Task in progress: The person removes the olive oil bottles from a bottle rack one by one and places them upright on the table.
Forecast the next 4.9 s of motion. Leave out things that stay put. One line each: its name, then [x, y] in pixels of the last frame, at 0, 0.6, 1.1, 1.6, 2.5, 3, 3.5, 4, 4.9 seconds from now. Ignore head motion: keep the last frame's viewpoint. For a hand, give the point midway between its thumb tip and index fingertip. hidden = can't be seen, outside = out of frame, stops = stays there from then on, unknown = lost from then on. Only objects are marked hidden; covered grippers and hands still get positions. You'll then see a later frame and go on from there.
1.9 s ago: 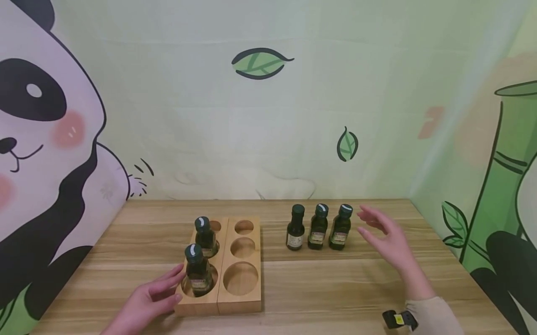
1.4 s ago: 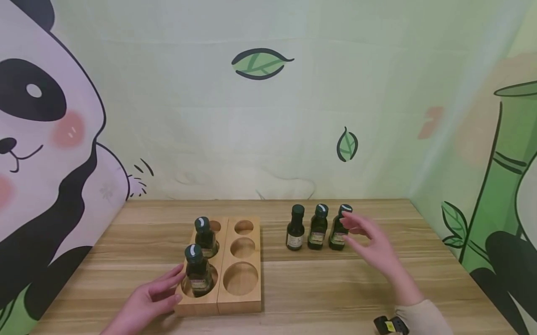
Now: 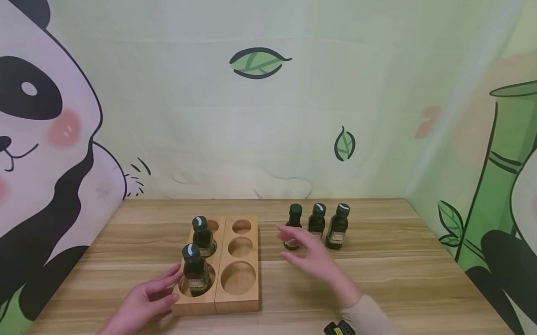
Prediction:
dark olive oil bottle: [196, 271] [196, 271] [196, 271] [196, 271] [196, 271] [196, 271] [198, 265] [214, 253] [263, 243]
right hand: [276, 234] [252, 240] [234, 243] [214, 245] [192, 244] [190, 246] [194, 238] [211, 226] [259, 217]

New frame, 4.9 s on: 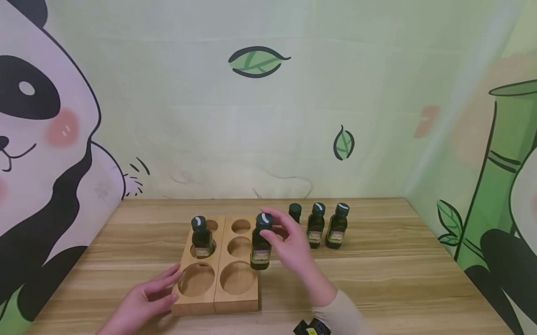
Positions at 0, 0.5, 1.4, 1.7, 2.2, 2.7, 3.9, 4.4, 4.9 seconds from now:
dark olive oil bottle: [262, 243] [281, 246] [295, 252] [296, 253] stops
right hand: [258, 217] [276, 221] [289, 228] [290, 229] [291, 230] [293, 230] [300, 228] [299, 223] [280, 221]

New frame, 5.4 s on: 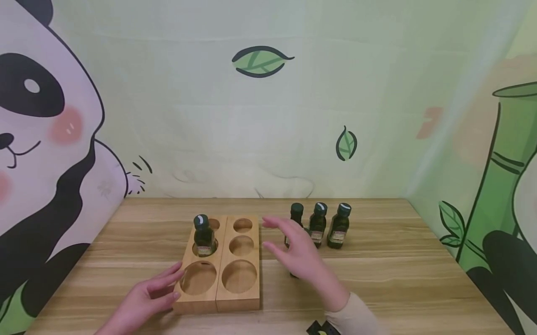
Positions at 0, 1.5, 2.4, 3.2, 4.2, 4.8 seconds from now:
right hand: [260, 226] [221, 231] [205, 220] [203, 215] [201, 214] [205, 208]

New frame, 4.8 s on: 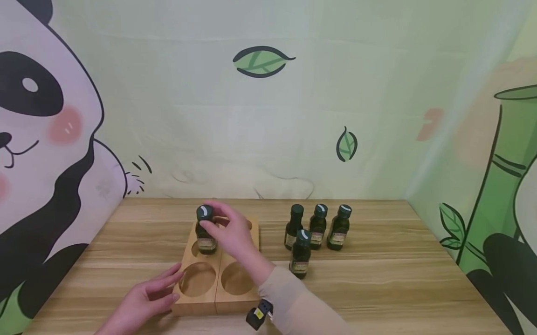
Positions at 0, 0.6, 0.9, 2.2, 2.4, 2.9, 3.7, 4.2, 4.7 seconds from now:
dark olive oil bottle: [206, 231] [226, 234] [234, 237] [282, 259] [293, 260] [316, 261] [329, 256] stops
right hand: [205, 209] [224, 210] [232, 213] [280, 232] [291, 233] [312, 233] [325, 229] stops

